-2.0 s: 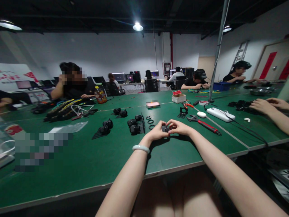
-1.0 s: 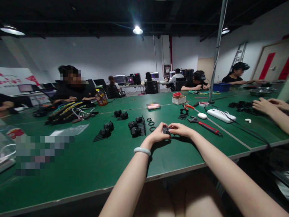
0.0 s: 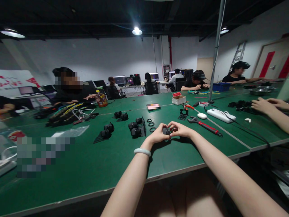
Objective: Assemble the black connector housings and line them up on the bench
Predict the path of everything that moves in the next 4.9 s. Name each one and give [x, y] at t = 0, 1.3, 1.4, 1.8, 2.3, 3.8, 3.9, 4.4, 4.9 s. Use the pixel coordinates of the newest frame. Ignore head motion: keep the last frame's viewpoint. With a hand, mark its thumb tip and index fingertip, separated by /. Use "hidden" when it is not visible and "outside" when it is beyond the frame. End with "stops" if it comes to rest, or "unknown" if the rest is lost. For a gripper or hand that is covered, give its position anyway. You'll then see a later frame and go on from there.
right hand: [172, 137]/[168, 128] [170, 133]/[168, 131] [170, 133]/[167, 131] [170, 133]/[168, 131] [172, 137]/[169, 129] [170, 132]/[168, 130] [170, 132]/[168, 131] [170, 131]/[168, 132] [171, 136]/[168, 129]

